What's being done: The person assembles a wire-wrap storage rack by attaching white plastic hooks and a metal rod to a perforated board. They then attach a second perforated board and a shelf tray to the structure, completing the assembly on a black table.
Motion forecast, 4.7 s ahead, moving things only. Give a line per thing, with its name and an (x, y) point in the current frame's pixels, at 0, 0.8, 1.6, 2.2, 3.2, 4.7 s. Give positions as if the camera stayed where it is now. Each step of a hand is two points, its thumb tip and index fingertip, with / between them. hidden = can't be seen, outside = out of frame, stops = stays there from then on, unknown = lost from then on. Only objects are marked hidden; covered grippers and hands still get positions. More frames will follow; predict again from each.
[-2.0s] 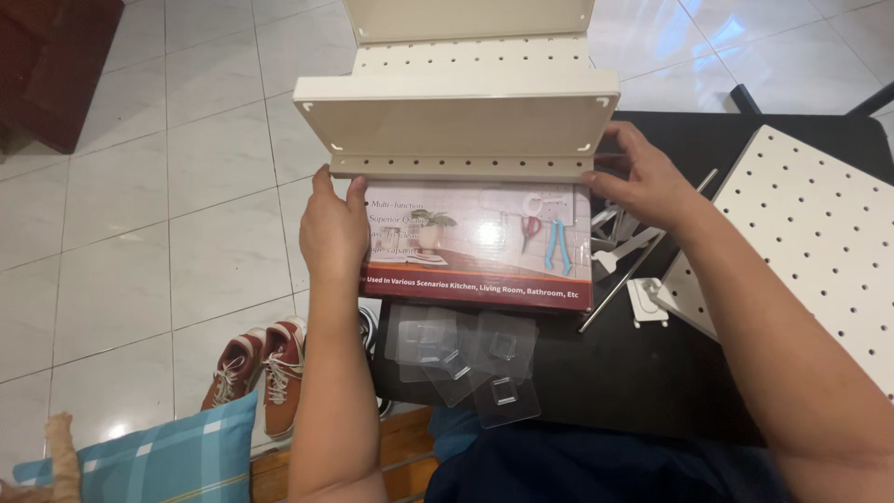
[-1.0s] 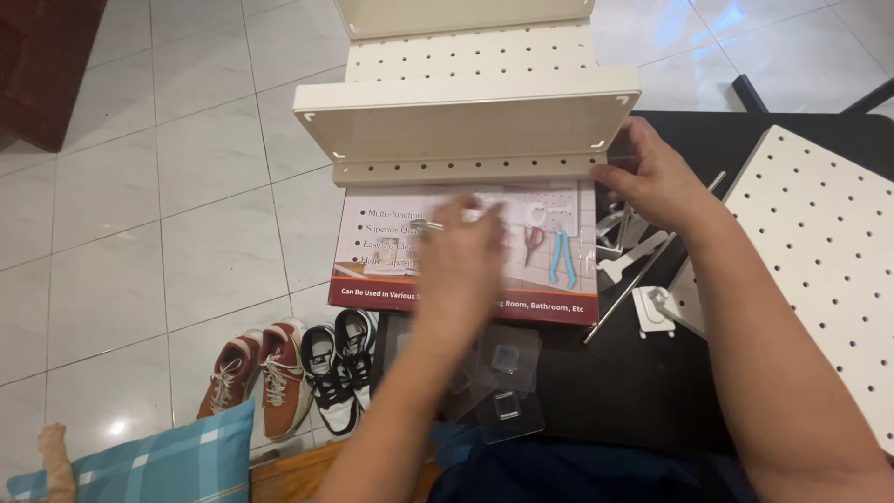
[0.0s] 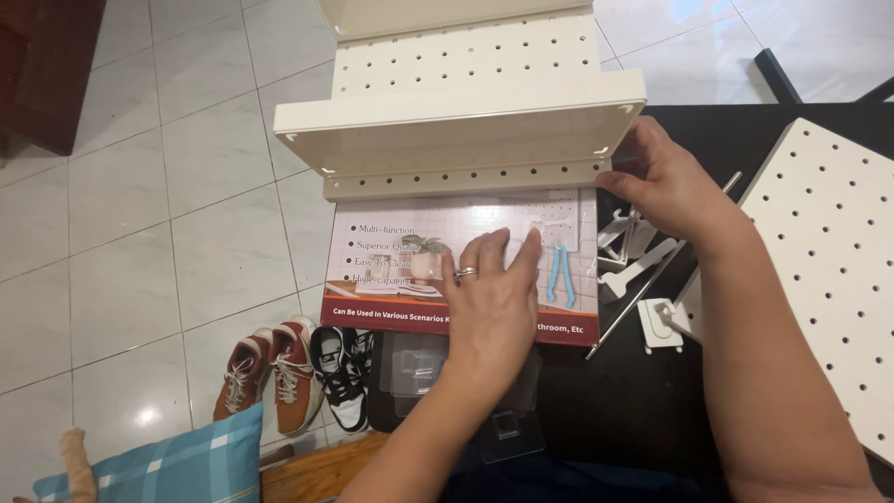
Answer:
white pegboard with shelf trays: (464, 103) (457, 93) (492, 67) (654, 38) (437, 185) (441, 234)
storage rack cardboard box: (455, 226) (455, 226) (455, 226) (440, 181) (264, 32) (452, 69)
left hand: (529, 279)/(532, 235) (370, 163)/(316, 132) (368, 155)/(328, 108) (331, 188)/(344, 183) (127, 86)/(95, 61) (352, 126)/(301, 80)
right hand: (601, 179)/(607, 135) (594, 167)/(607, 115) (652, 149)/(666, 98) (770, 111)/(801, 38) (570, 233)/(574, 194) (570, 275)/(601, 206)

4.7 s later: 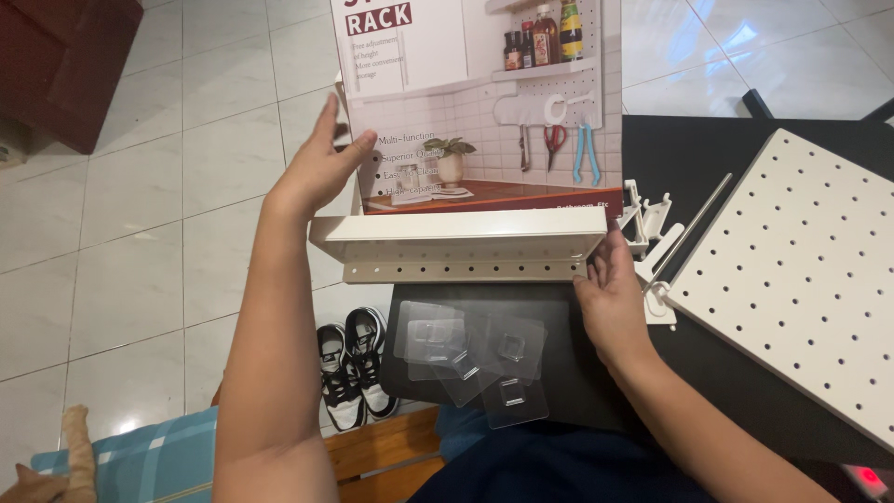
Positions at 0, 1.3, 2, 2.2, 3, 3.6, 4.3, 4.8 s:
white pegboard with shelf trays: (464, 231) (443, 247) stops
flat white pegboard: (803, 272) (829, 311) outside outside outside outside (868, 285) (851, 295)
left hand: (376, 134)/(331, 91) (633, 344)/(661, 334) (787, 356)/(843, 316) (834, 362)/outside (842, 363)/outside (824, 285)/(821, 262) (767, 282)/(707, 223) (668, 332)/(673, 287)
right hand: (576, 278)/(605, 216) outside (773, 243)/(744, 235) (789, 247)/(755, 237) (804, 250)/(759, 238) outside outside outside

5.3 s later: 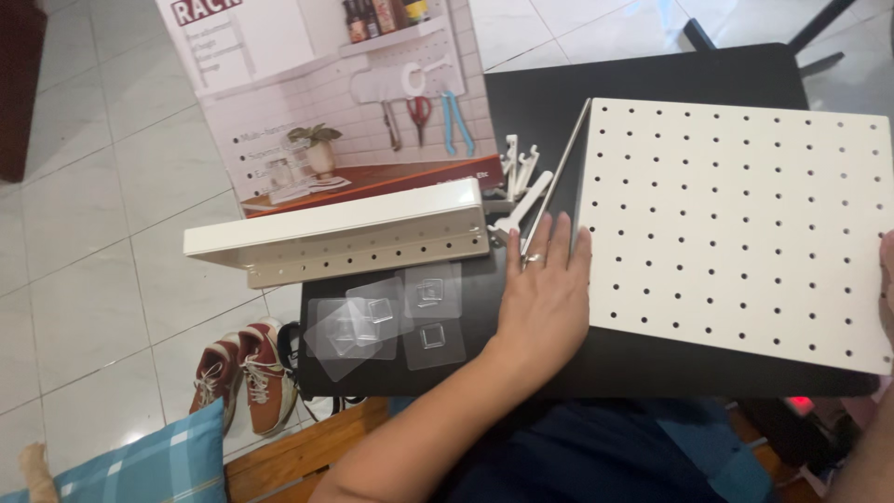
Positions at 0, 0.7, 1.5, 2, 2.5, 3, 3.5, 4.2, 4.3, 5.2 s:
flat white pegboard: (738, 231) (715, 223) (697, 211) stops
thin metal rod: (557, 175) (538, 166) stops
white hook with square base: hidden hidden hidden (529, 153) (557, 153) (573, 143) (595, 196) (610, 257) (615, 256) (693, 266)
white hook with square base: hidden (535, 257) (515, 237) stops
left hand: (571, 281)/(574, 230) (527, 290)/(507, 245) (549, 293)/(530, 237) (552, 295)/(535, 239) (551, 295)/(537, 240) (548, 291)/(536, 243) (549, 281)/(536, 231) (575, 250)/(583, 240) (574, 250)/(585, 238) (688, 264)/(690, 241)
right hand: (889, 234)/(878, 229) (857, 239)/(848, 246) (543, 174)/(495, 146) (550, 161)/(529, 154) (586, 144)/(571, 135) (585, 149)/(581, 154) (602, 214)/(593, 192) (610, 279)/(620, 210) (613, 280)/(627, 209) (690, 282)/(714, 247)

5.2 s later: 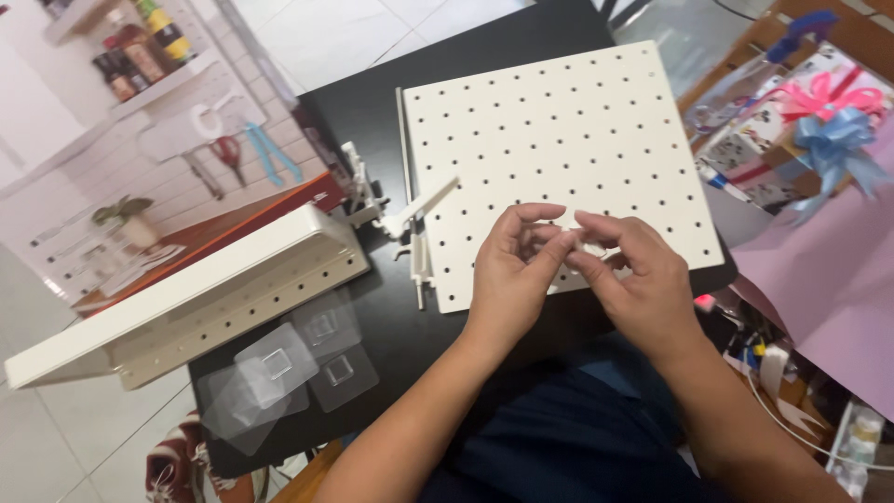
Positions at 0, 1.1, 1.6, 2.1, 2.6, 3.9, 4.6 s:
long white plastic bracket arm: (420, 204) (420, 204) (440, 199) (411, 286) (388, 313) (442, 238) (455, 246)
long white plastic bracket arm: hidden hidden hidden (337, 181) (364, 154) (491, 180) (488, 184)
white hook with square base: (570, 238) (370, 317) (369, 312) hidden hidden (338, 327) (338, 327)
left hand: (565, 237)/(561, 214) (391, 318)/(385, 291) (407, 315)/(396, 286) (413, 292)/(387, 264) (416, 300)/(365, 282) (453, 261)/(461, 248) (462, 266)/(471, 253)
right hand: (573, 253)/(582, 214) (408, 297)/(405, 283) (468, 201)/(465, 185) (446, 257)/(432, 246) (386, 174)/(394, 105) (524, 162)/(515, 161) (522, 170)/(515, 166)

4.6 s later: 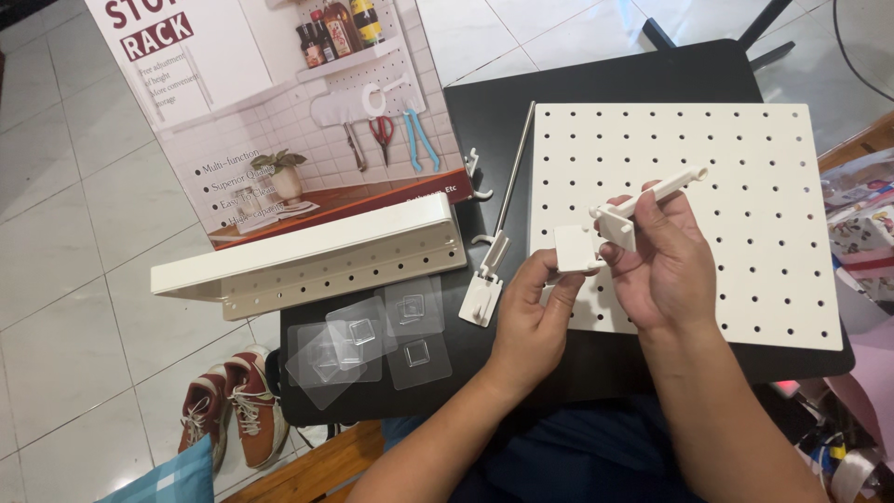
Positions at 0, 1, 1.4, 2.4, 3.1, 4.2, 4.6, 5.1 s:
long white plastic bracket arm: (574, 251) (560, 251) (552, 248) (543, 296) (574, 281) (525, 107) stops
long white plastic bracket arm: (650, 197) (687, 209) (676, 214) (604, 250) (626, 239) (835, 123) (864, 109) (849, 113)
left hand: (580, 272)/(588, 261) (566, 266)/(575, 254) (559, 265)/(567, 257) (523, 242)/(544, 272) (562, 262)/(576, 234) (538, 128)/(531, 126) stops
right hand: (653, 194)/(644, 189) (663, 202)/(683, 193) (657, 204)/(675, 197) (570, 245)/(569, 221) (586, 237)/(577, 232) (842, 105)/(823, 108) (870, 89)/(845, 95) (847, 96)/(832, 101)

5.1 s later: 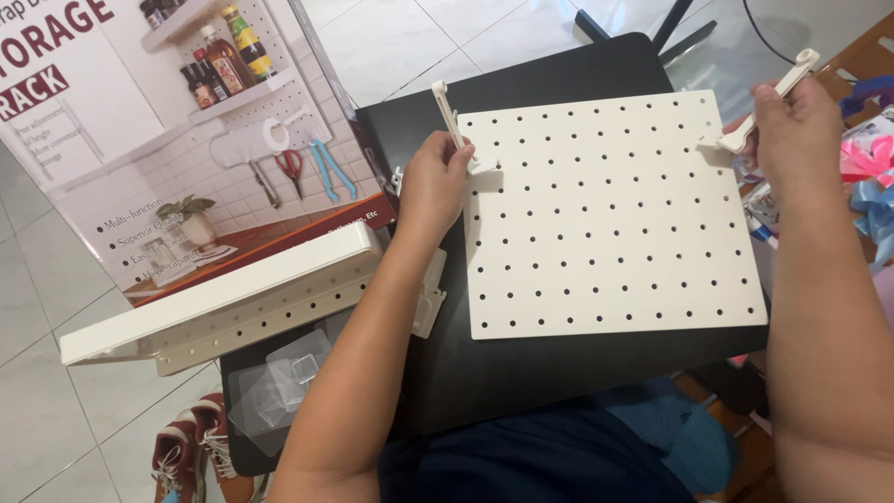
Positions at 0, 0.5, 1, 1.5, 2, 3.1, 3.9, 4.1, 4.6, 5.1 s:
long white plastic bracket arm: (454, 127) (461, 120) (467, 120) (470, 118) (468, 118) (478, 143) (473, 150) (475, 148) (474, 149) (471, 158)
long white plastic bracket arm: (761, 109) (753, 100) (731, 98) (725, 102) (739, 102) (748, 122) (739, 135) (741, 132) (737, 135) (750, 124)
left hand: (467, 147)/(462, 150) (474, 139)/(463, 146) (477, 138)/(465, 148) (481, 139)/(469, 146) (479, 137)/(466, 145) (484, 163)/(472, 154) (483, 171)/(467, 156) (484, 170)/(465, 162) (483, 173)/(465, 162) (478, 250)/(467, 217)
right hand: (764, 87)/(752, 93) (745, 88)/(738, 97) (722, 88)/(720, 105) (718, 91)/(716, 105) (730, 99)/(728, 107) (731, 131)/(742, 133) (711, 156)/(716, 144) (706, 160)/(716, 138) (716, 170)/(719, 144) (741, 182)/(782, 136)

